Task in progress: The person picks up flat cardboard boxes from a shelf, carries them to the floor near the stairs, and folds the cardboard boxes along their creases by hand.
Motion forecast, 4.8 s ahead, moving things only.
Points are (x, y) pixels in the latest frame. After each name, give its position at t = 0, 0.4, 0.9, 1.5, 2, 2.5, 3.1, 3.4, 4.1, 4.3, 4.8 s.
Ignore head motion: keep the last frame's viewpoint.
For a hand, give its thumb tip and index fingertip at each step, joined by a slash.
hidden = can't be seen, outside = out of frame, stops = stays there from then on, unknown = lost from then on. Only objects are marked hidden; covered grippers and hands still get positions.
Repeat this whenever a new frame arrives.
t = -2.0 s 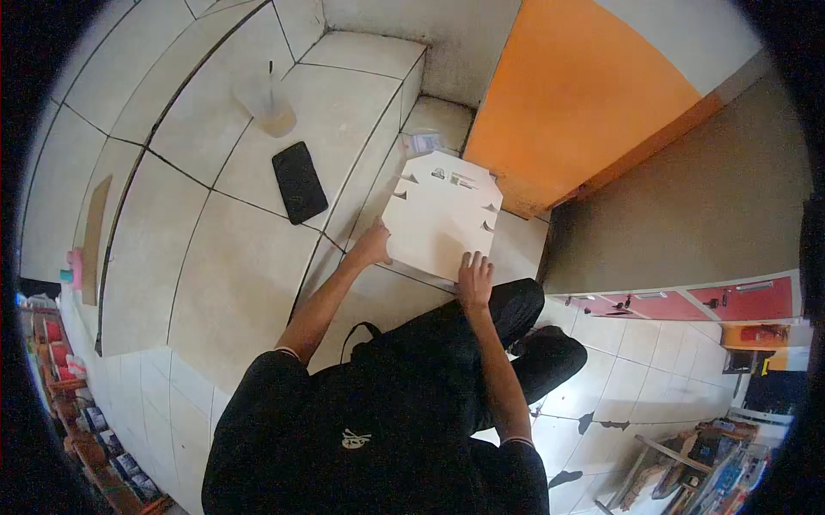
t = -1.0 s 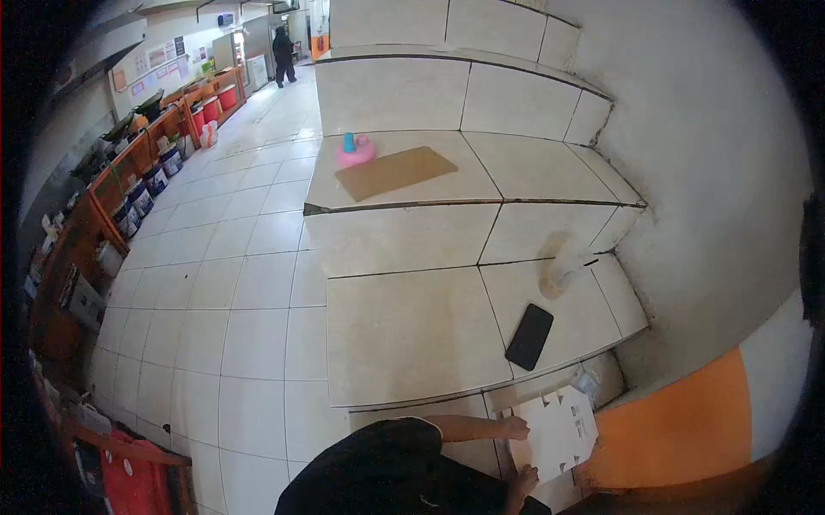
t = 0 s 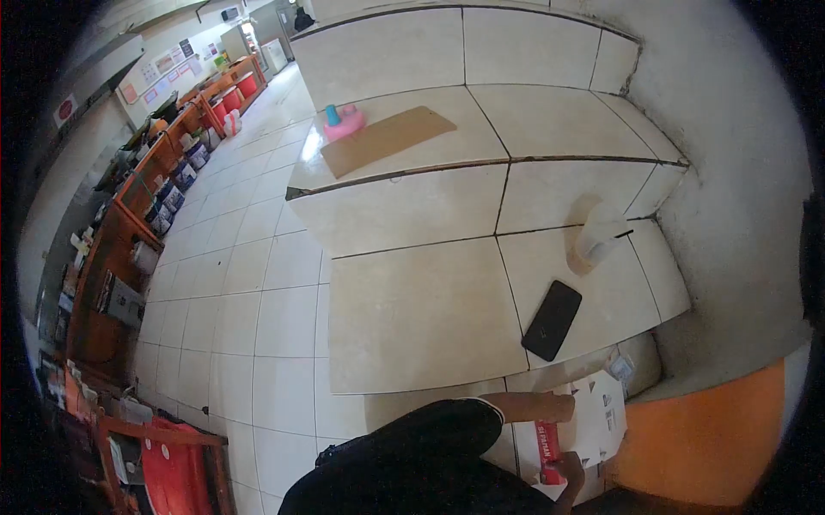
bunch of red-and-white flat cardboard boxes: (588, 422) (583, 423) (581, 427) (589, 428) (602, 430) (606, 426) (591, 422) (598, 424) (578, 433) (576, 431) (577, 460)
left hand: (548, 420)/(552, 418) (547, 421)/(548, 419) (536, 412)/(551, 378) (554, 404)/(570, 397) (576, 395)/(584, 389) (596, 393)/(594, 385) (590, 390)/(585, 373) (588, 392)/(589, 377) (552, 449)/(550, 439) (551, 434)/(551, 424) (548, 434)/(554, 424)
right hand: (545, 469)/(551, 463) (541, 463)/(548, 458) (559, 470)/(560, 469) (564, 475)/(571, 466) (589, 478)/(608, 480) (610, 461)/(612, 462) (594, 453)/(601, 468) (600, 460)/(613, 465) (554, 483)/(566, 469) (543, 483)/(560, 467) (601, 502)/(614, 495)

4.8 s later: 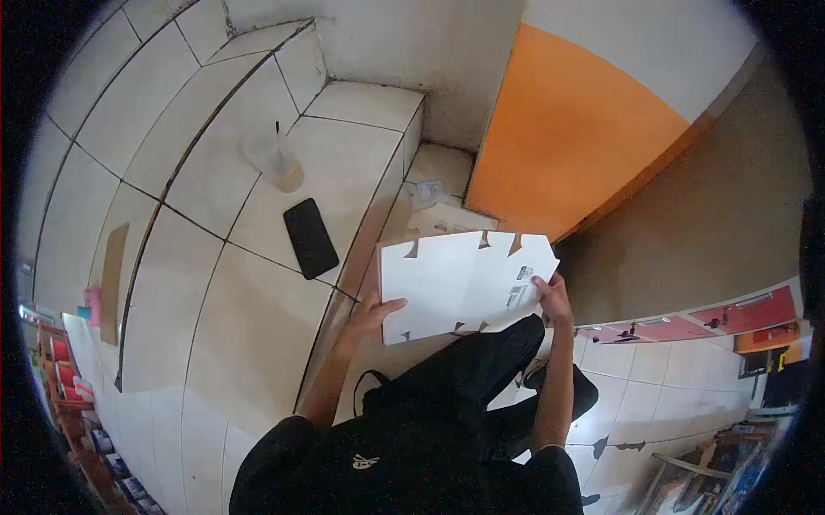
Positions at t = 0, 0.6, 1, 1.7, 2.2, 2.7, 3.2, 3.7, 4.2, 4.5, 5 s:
bunch of red-and-white flat cardboard boxes: (462, 283) (466, 252) (464, 247) (467, 253) (466, 258) (452, 274) (452, 271) (452, 271) stops
left hand: (405, 301)/(405, 288) (413, 254)/(406, 236) (422, 232)/(404, 218) (417, 232)/(406, 228) (413, 202)/(407, 205) (418, 222)/(403, 225) (404, 262)/(393, 259) (402, 301)/(397, 295) (399, 300)/(400, 297) (396, 297)/(403, 304) (385, 299)/(399, 299)
right hand: (532, 278)/(537, 262) (525, 283)/(530, 272) (530, 277)/(536, 269) (514, 289)/(520, 280) (524, 271)/(535, 254) (501, 276)/(510, 270) (500, 276)/(510, 271) (497, 280)/(511, 274) (435, 323)/(436, 304) stops

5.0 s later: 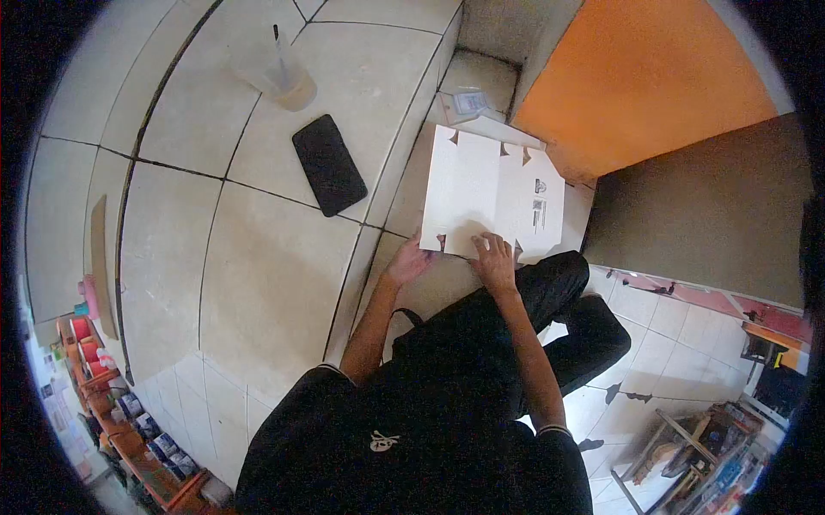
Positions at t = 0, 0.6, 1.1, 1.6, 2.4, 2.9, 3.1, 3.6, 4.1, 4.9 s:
left hand: (419, 230)/(435, 230) (416, 230)/(433, 229) (415, 230)/(434, 228) (416, 232)/(433, 230) (435, 231)/(457, 239) (514, 215)/(528, 227) (517, 214)/(529, 225) (513, 212)/(525, 221) (415, 234)/(432, 233) (425, 219)/(438, 226)
right hand: (475, 260)/(475, 237) (464, 258)/(463, 232) (467, 260)/(464, 232) (449, 260)/(450, 234) (427, 251)/(426, 238) (417, 233)/(423, 219) (414, 237)/(421, 230) (419, 231)/(424, 217) (445, 255)/(446, 240) (470, 253)/(466, 232)

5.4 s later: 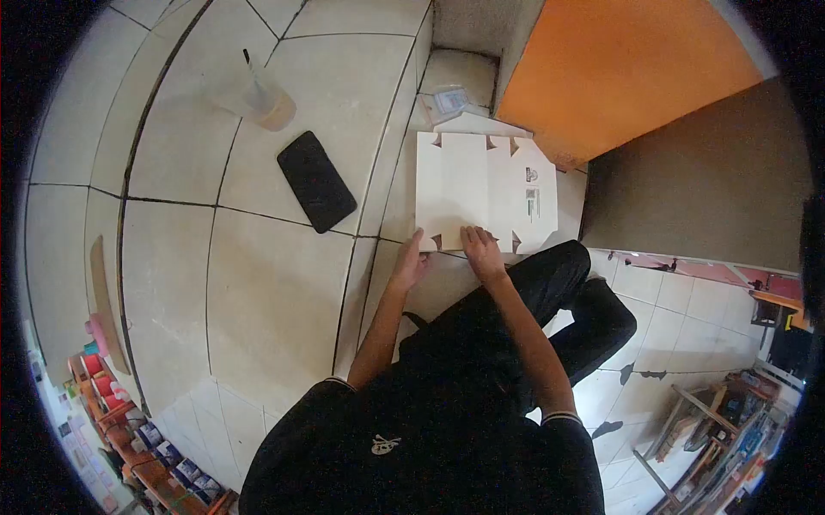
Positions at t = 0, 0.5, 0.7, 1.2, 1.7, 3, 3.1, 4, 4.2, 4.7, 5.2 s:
bunch of red-and-white flat cardboard boxes: (485, 193) (484, 190) (483, 189) (486, 191) (486, 189) (486, 187) (486, 188) (485, 185) (484, 184) (485, 186) (480, 148)
left hand: (423, 230)/(433, 239) (411, 250)/(397, 241) (429, 251)/(425, 227) (431, 254)/(433, 229) (431, 232)/(429, 225) (455, 233)/(455, 226) (458, 233)/(457, 223) (450, 230)/(453, 220) (452, 228)/(455, 213) (449, 234)/(452, 221) (484, 281)/(454, 240)
right hand: (470, 247)/(464, 226) (474, 245)/(467, 232) (473, 238)/(469, 233) (474, 235)/(470, 233) (474, 237)/(469, 235) (471, 232)/(471, 225) (474, 240)/(472, 227) (500, 238)/(495, 232) (502, 228)/(497, 220) (499, 234)/(496, 227) (507, 194)/(502, 182)

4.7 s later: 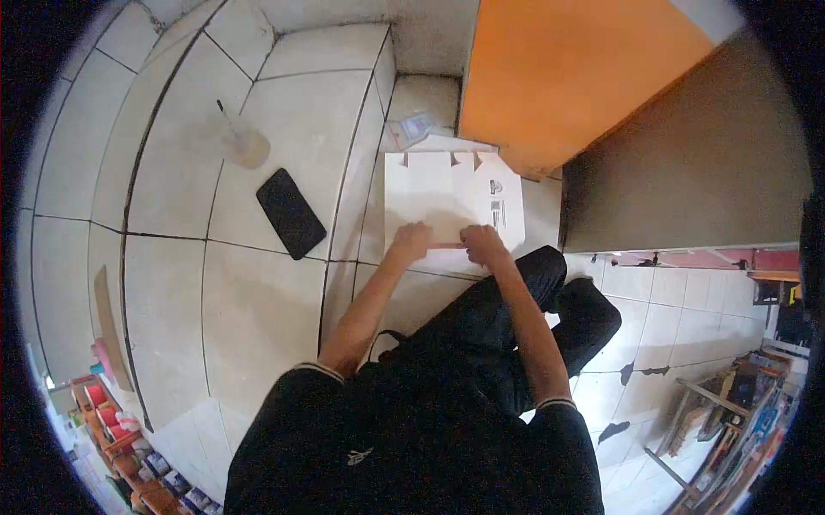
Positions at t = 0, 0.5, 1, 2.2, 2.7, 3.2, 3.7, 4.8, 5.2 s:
bunch of red-and-white flat cardboard boxes: (451, 203) (427, 169) (489, 202) (457, 216) (447, 191) (449, 201) (443, 203) stops
left hand: (421, 252)/(423, 240) (448, 293)/(414, 257) (445, 291)/(429, 266) (385, 228)/(372, 216) (384, 207)/(363, 198) (390, 192)/(366, 187) (402, 200)/(374, 184) (468, 262)/(474, 238) (466, 257)/(470, 240)
right hand: (470, 249)/(466, 241) (457, 209)/(451, 198) (501, 200)/(504, 191) (515, 214)/(520, 197) (508, 195)/(515, 181) (509, 200)/(523, 181) (493, 204)/(505, 195) (502, 260)/(501, 238) (504, 252)/(501, 237)

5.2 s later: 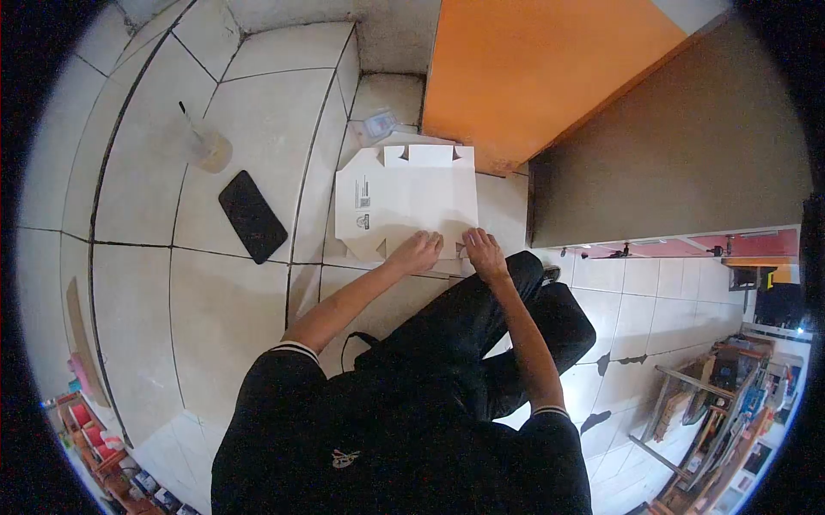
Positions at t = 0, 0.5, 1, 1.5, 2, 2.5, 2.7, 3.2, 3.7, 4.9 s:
bunch of red-and-white flat cardboard boxes: (407, 205) (407, 202) (407, 202) (406, 201) (407, 194) (406, 190) (407, 194) (404, 197) (405, 193) (397, 192)
left hand: (433, 255)/(436, 237) (435, 257)/(439, 237) (437, 247)/(437, 238) (433, 250)/(436, 245) (434, 239)/(438, 231) (433, 239)/(435, 227) (439, 246)/(435, 234) (399, 259)/(400, 232) (397, 235)/(398, 228) (409, 270)/(396, 256)
right hand: (470, 249)/(467, 234) (473, 246)/(470, 238) (469, 252)/(471, 244) (469, 249)/(468, 236) (474, 237)/(468, 231) (464, 239)/(463, 231) (447, 244)/(447, 230) (438, 232)/(439, 228) (439, 231)/(441, 228) (429, 227)/(427, 224)

